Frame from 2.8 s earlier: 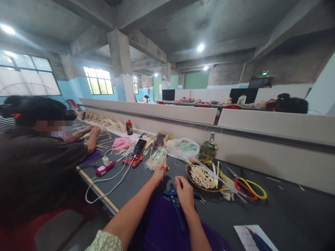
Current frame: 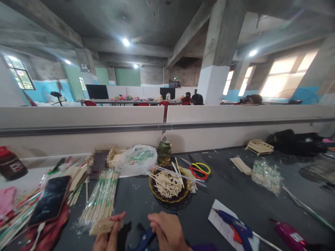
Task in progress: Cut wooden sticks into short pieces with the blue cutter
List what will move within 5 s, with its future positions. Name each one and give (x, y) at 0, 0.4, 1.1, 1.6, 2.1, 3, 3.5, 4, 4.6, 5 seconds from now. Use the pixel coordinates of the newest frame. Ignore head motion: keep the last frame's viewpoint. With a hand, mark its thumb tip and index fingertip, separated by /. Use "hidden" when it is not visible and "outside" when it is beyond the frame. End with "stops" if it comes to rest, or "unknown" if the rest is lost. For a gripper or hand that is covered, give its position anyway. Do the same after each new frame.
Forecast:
bundle of short wooden sticks: hidden (121, 220) (124, 222) (125, 224) (128, 201) (119, 201) (118, 209) (113, 209) stops
right hand: (155, 226)/(148, 220) (156, 222)/(149, 218) (152, 217)/(147, 216) (117, 233)/(115, 214) (127, 185)/(128, 187) (115, 187)/(115, 188) (124, 204)/(123, 199) (119, 223)/(116, 220) (168, 184)/(167, 187) (170, 181)/(169, 184)

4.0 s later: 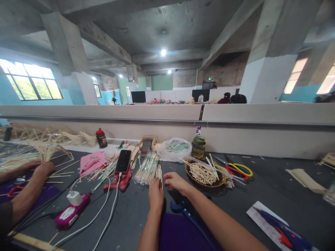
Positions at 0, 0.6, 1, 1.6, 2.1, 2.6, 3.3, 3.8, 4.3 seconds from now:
long wooden stick: hidden hidden hidden (187, 170) (177, 171) (176, 173) stops
left hand: (159, 185)/(163, 180) (159, 181)/(159, 183) (158, 182)/(158, 183) (162, 175)/(162, 176) (173, 181)/(175, 181) (175, 183)/(176, 181) (176, 185)/(177, 182) stops
right hand: (165, 182)/(163, 180) (202, 171)/(201, 173) (204, 168)/(203, 171) (186, 168)/(185, 167) (175, 178)/(173, 180) stops

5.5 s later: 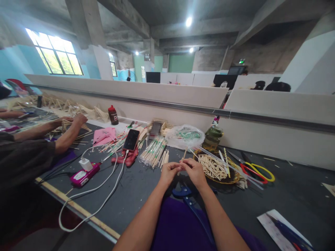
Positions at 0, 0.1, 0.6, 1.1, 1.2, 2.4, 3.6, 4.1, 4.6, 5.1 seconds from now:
blue cutter: (185, 195) (185, 195) (185, 195) (185, 195) (185, 195) (207, 179) (201, 186) (201, 186) (198, 184) (195, 184)
long wooden stick: (182, 161) (182, 161) (182, 160) (176, 160) (176, 159) (188, 168) (191, 182) (191, 183) (188, 181) (186, 181)
short wooden stick: (180, 168) (179, 167) (179, 167) (175, 165) (175, 165) (184, 177) (183, 187) (182, 188) (180, 187) (179, 187)
left hand: (183, 169)/(183, 167) (183, 168)/(183, 166) (184, 168)/(184, 166) (179, 163)/(180, 163) (177, 162)/(178, 162) (187, 177)/(188, 178) (190, 189)/(189, 190) (189, 188)/(188, 191) (187, 188)/(186, 190) (185, 187)/(184, 189)
right hand: (181, 163)/(179, 163) (181, 163)/(178, 163) (182, 162)/(179, 162) (186, 167)/(184, 163) (188, 174)/(186, 167) (212, 190)/(205, 172) (210, 197)/(199, 178) (209, 196)/(199, 178) (204, 196)/(195, 180) (198, 193)/(193, 185)

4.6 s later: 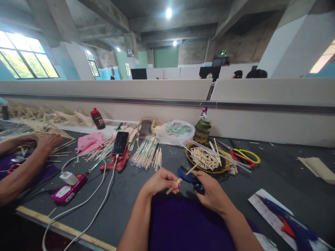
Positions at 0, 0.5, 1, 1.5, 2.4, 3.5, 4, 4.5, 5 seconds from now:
blue cutter: (192, 180) (189, 179) (189, 177) (187, 173) (181, 172) (180, 171) (180, 172) (181, 169) (180, 169)
long wooden stick: (182, 179) (180, 178) (179, 176) (176, 175) (171, 174) stops
short wooden stick: (174, 186) (173, 186) (174, 185) (170, 185) (167, 183) stops
left hand: (181, 186)/(180, 188) (179, 186)/(179, 187) (178, 184)/(178, 186) (175, 182)/(177, 183) (173, 180)/(174, 180) (171, 179)/(172, 180) (173, 178)/(172, 179) stops
right hand: (199, 190)/(189, 176) (193, 188)/(187, 181) (191, 186)/(188, 182) (186, 180)/(186, 183) (182, 179)/(182, 182) (182, 180)/(181, 181) (180, 179)/(181, 180) (180, 176)/(183, 177) (182, 176)/(183, 177)

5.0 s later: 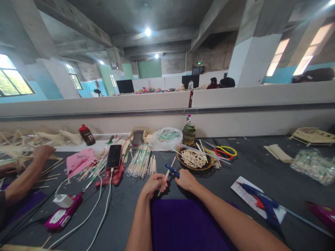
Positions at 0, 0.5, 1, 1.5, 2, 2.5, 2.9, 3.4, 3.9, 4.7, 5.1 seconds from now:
blue cutter: (174, 172) (173, 174) (174, 186) (174, 189) stops
long wooden stick: (167, 176) (162, 185) (157, 170) (156, 170) (157, 169) (158, 169) (159, 169) hidden hidden hidden hidden
short wooden stick: (163, 185) (162, 187) (157, 171) (156, 171) (158, 170) (159, 171) (159, 170) hidden hidden hidden hidden
wooden stick offcut: hidden (177, 170) (177, 170) (176, 173) (181, 156) hidden hidden hidden hidden hidden hidden
long wooden stick: hidden hidden hidden hidden hidden hidden hidden (183, 157) (178, 158) (164, 162) (164, 165)
short wooden stick: hidden hidden hidden hidden hidden hidden hidden hidden hidden (157, 166) (163, 170)
left hand: (169, 180)/(169, 182) (168, 180)/(167, 182) (159, 167)/(158, 166) (156, 165)/(156, 164) (158, 166)/(159, 165) (160, 167)/(160, 166) (161, 167)/(161, 166) (152, 168)/(150, 167) (153, 170)/(152, 168) (159, 166)/(158, 166) (165, 170)/(165, 168)
right hand: (177, 179)/(178, 179) (177, 180)/(177, 182) (172, 193)/(176, 182) (180, 172)/(179, 175) (184, 157)/(183, 157) (192, 152)/(191, 153) (188, 160)/(187, 162) (182, 155)/(181, 155) (177, 157)/(176, 157) (163, 163)/(162, 165) (164, 165)/(163, 169)

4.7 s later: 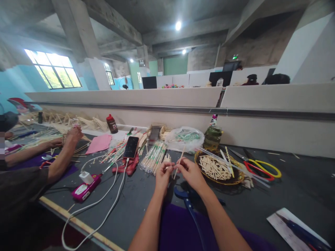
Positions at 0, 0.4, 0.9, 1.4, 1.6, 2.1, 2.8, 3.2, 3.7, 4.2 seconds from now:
blue cutter: (186, 197) (186, 197) (186, 197) (186, 197) (186, 197) (186, 197) (186, 197) (194, 197) (203, 177) (196, 182)
long wooden stick: (179, 163) (178, 166) (178, 165) (180, 162) (179, 163) (180, 161) (173, 164) (174, 163) (175, 167) (185, 179)
short wooden stick: (170, 165) (177, 172) (177, 172) (178, 171) (178, 171) (178, 171) (173, 171) (172, 172) (173, 178) (177, 188)
left hand: (173, 167)/(172, 166) (179, 172)/(179, 170) (180, 174)/(180, 172) (179, 176)/(180, 175) (180, 174)/(182, 173) (180, 173)/(182, 171) (175, 168)/(176, 166) (175, 169)/(176, 169) (177, 175)/(177, 174) (181, 186)/(183, 188)
right hand: (178, 165)/(177, 166) (178, 167)/(177, 171) (179, 167)/(176, 169) (179, 167)/(176, 169) (179, 167)/(176, 168) (178, 166)/(176, 168) (193, 217)/(196, 190) (206, 208)/(201, 189) (208, 191)/(204, 172) (206, 196)/(198, 178)

